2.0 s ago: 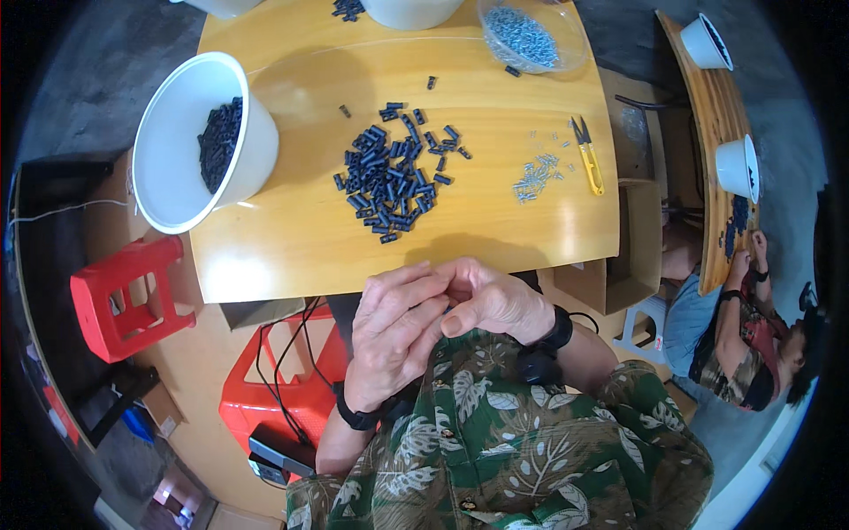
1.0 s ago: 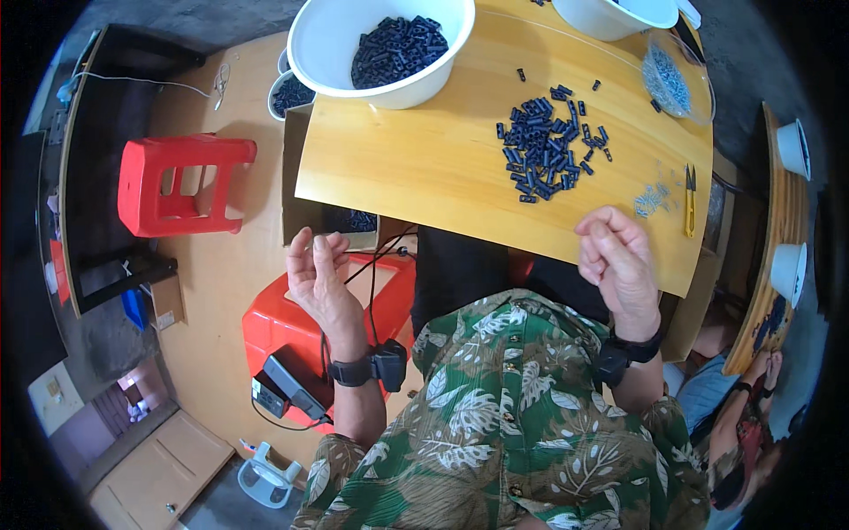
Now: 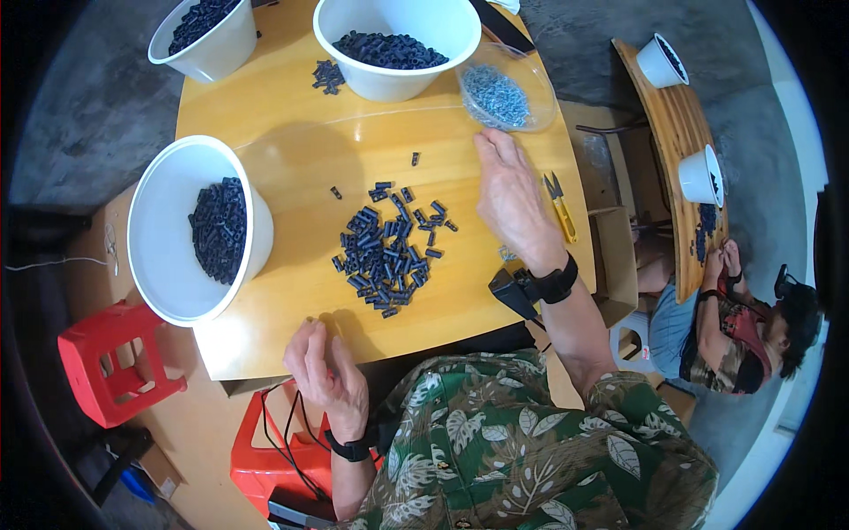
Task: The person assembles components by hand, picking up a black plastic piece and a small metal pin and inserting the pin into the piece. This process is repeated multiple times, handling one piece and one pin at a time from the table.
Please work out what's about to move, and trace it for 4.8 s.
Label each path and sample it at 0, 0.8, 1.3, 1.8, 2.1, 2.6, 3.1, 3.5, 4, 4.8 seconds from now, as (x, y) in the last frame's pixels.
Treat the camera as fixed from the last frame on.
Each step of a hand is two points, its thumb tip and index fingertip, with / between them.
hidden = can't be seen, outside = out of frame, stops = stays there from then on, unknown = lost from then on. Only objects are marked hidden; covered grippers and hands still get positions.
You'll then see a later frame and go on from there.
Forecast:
black plastic piece: (487, 135) (487, 135) (456, 154) (422, 176) hidden hidden hidden hidden hidden hidden
left hand: (330, 339)/(321, 325) (331, 339)/(326, 325) (331, 339)/(327, 325) (332, 338)/(328, 324) (333, 338)/(328, 324) (391, 343)/(388, 325) (423, 348)/(423, 328) (416, 351)/(421, 335) stops
right hand: (492, 176)/(481, 138) (486, 175)/(473, 134) (488, 172)/(481, 127) (449, 212)/(426, 154) (454, 220)/(413, 174) (460, 275)/(432, 241) (473, 291)/(449, 256) (483, 278)/(477, 254) (480, 289)/(477, 275) (467, 259)/(470, 255)

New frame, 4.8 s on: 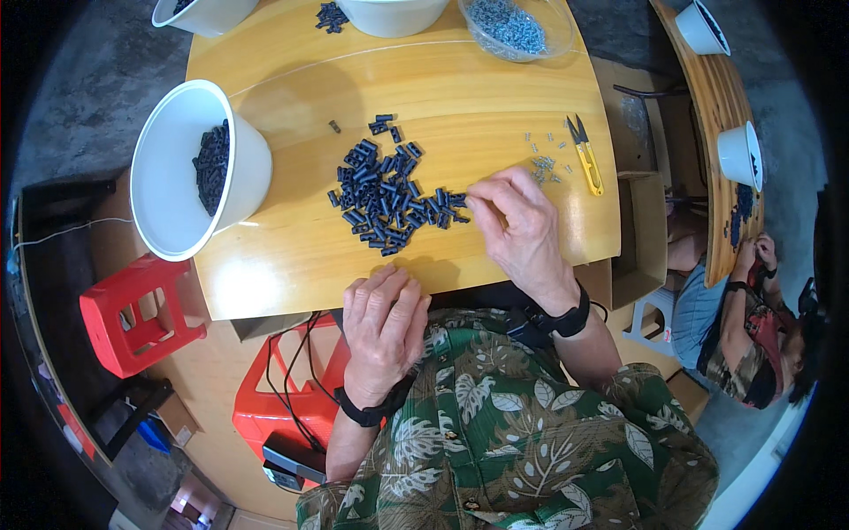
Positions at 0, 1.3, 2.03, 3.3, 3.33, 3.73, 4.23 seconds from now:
black plastic sleeve: hidden (499, 218) (476, 252) (441, 274) (441, 273) (429, 278) (428, 281)
black plastic plunger: hidden (479, 247) (445, 234) stops
left hand: (416, 298)/(416, 282) (471, 304)/(483, 276) (443, 292)/(447, 270) (431, 283)/(432, 268) (430, 283)/(431, 268) (422, 284)/(420, 274) (420, 288)/(420, 278)
right hand: (473, 202)/(477, 197) (503, 226)/(500, 216) (487, 253)/(479, 241) (448, 277)/(444, 274) (455, 272)/(452, 268) (533, 217)/(536, 209) (532, 209)/(535, 203)

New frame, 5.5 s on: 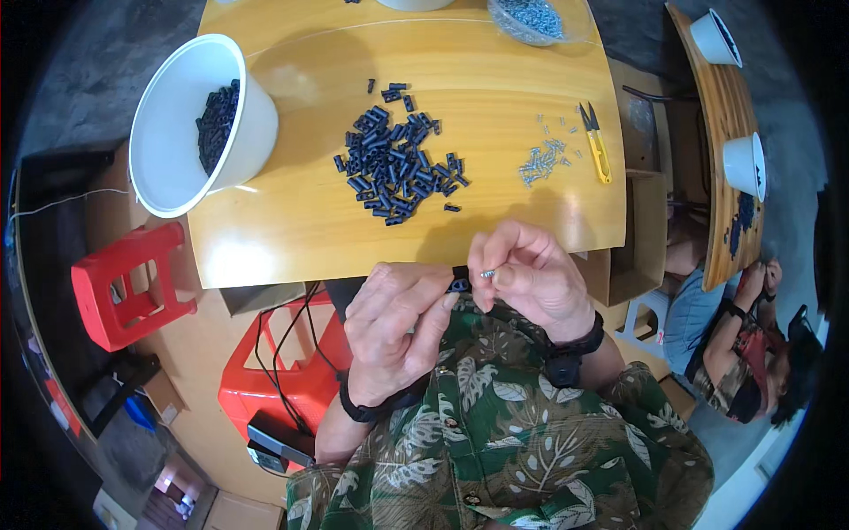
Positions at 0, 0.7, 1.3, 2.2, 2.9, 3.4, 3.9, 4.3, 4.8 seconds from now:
black plastic sleeve: (459, 285) (459, 287) (457, 280) (448, 271) (438, 266) (447, 276) (453, 283) stops
small metal spring pin: (488, 273) (475, 273) (464, 279) hidden (441, 264) (451, 275) (457, 282) stops
black plastic plunger: (452, 208) (452, 208) (452, 208) (452, 208) (470, 225) (485, 240) (483, 263) (479, 276) (474, 280)
left hand: (449, 295)/(444, 282) (451, 296)/(445, 281) (445, 289)/(444, 273) (440, 286)/(440, 268) (429, 275)/(426, 265) (433, 285)/(433, 272) (443, 291)/(440, 277) unknown
right hand: (503, 270)/(491, 265) (489, 275)/(481, 265) (472, 277)/(475, 270) (457, 270)/(454, 263) (459, 215)/(457, 209) (490, 234)/(473, 223) (494, 265)/(482, 250) (490, 280)/(484, 265) (485, 281)/(481, 273)

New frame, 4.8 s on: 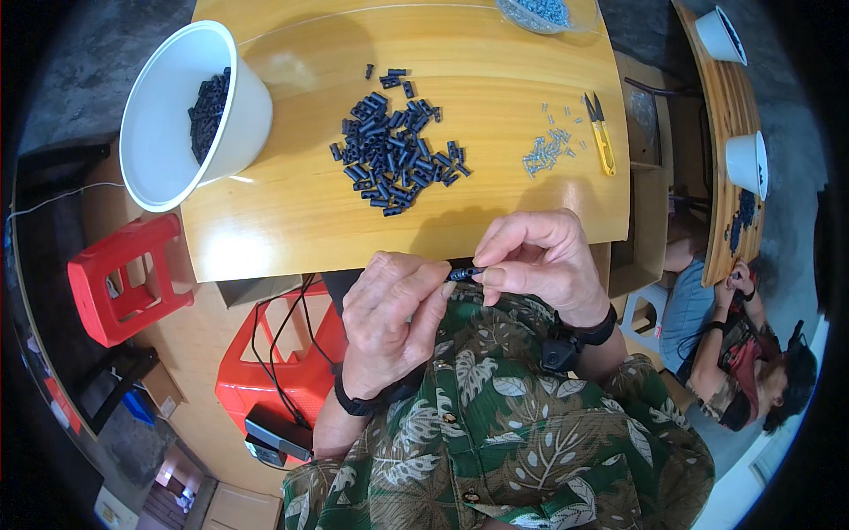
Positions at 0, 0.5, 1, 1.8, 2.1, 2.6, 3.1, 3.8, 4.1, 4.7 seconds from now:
black plastic sleeve: (458, 274) (457, 271) (456, 270) (458, 273) (456, 270) (456, 270) (459, 269) (460, 280) (460, 281) (403, 278)
left hand: (446, 285)/(441, 272) (442, 283)/(443, 266) (438, 282)/(441, 265) (444, 283)/(442, 270) (442, 281)/(443, 271) (444, 281)/(440, 267) (449, 280)/(450, 261) (456, 291)/(457, 264) (456, 293)/(457, 261) (453, 306)/(455, 280)
right hand: (488, 273)/(484, 264) (484, 272)/(481, 266) (477, 271)/(474, 263) (479, 271)/(474, 262) (472, 267)/(470, 265) (471, 264)/(466, 261) (472, 273)/(474, 268) (459, 294)/(439, 274) (456, 298)/(443, 279) (462, 315)/(436, 285)

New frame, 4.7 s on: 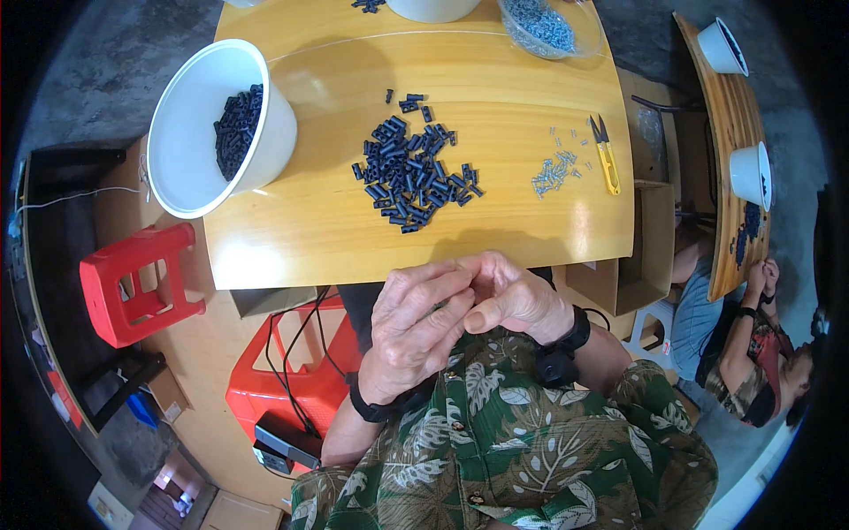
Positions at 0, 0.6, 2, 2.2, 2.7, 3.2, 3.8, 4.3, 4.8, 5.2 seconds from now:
black plastic sleeve: (418, 291) (372, 288) hidden hidden hidden hidden hidden hidden hidden hidden
black plastic sleeve: hidden hidden hidden hidden (489, 209) (467, 279) (447, 287) (444, 284) (433, 276) (440, 274)
left hand: (465, 319)/(467, 294) (371, 293)/(366, 280) (383, 236)/(366, 212) (384, 235)/(369, 212) (384, 246)/(374, 221) (435, 290)/(431, 270) (447, 298)/(441, 279) (449, 297)/(438, 277) (433, 284)/(428, 273) (438, 284)/(435, 272)
right hand: (473, 326)/(449, 298) (456, 262)/(462, 261) (467, 175)/(474, 172) (464, 174)/(473, 175) (486, 200)/(480, 197) (485, 276)/(468, 255) (482, 269)/(471, 251) (453, 287)/(454, 275) (536, 222)/(539, 217) (539, 205)/(543, 203)

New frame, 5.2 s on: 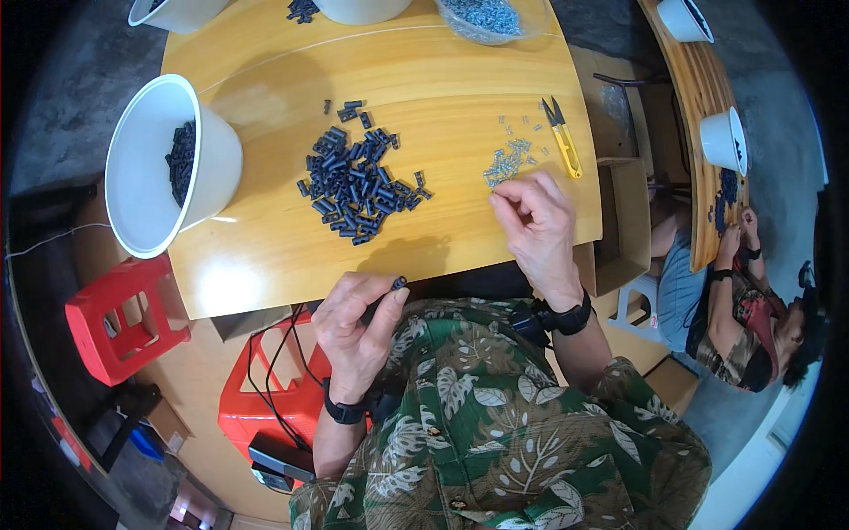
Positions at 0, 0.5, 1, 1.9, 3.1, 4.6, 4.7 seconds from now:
black plastic sleeve: (399, 282) (401, 283) (413, 295) (415, 303) (425, 294) (408, 281) (408, 283)
small metal spring pin: hidden hidden (476, 254) (464, 275) (431, 294) (412, 278) (413, 280)
left hand: (399, 291)/(394, 280) (400, 294)/(394, 281) (411, 304)/(403, 292) (415, 313)/(402, 301) (420, 305)/(413, 288) (406, 290)/(397, 280) (407, 291)/(397, 280)
right hand: (498, 198)/(501, 195) (493, 202)/(499, 197) (484, 254)/(476, 239) (469, 267)/(455, 263) (440, 289)/(442, 282) (438, 201)/(439, 195) (442, 206)/(444, 202)

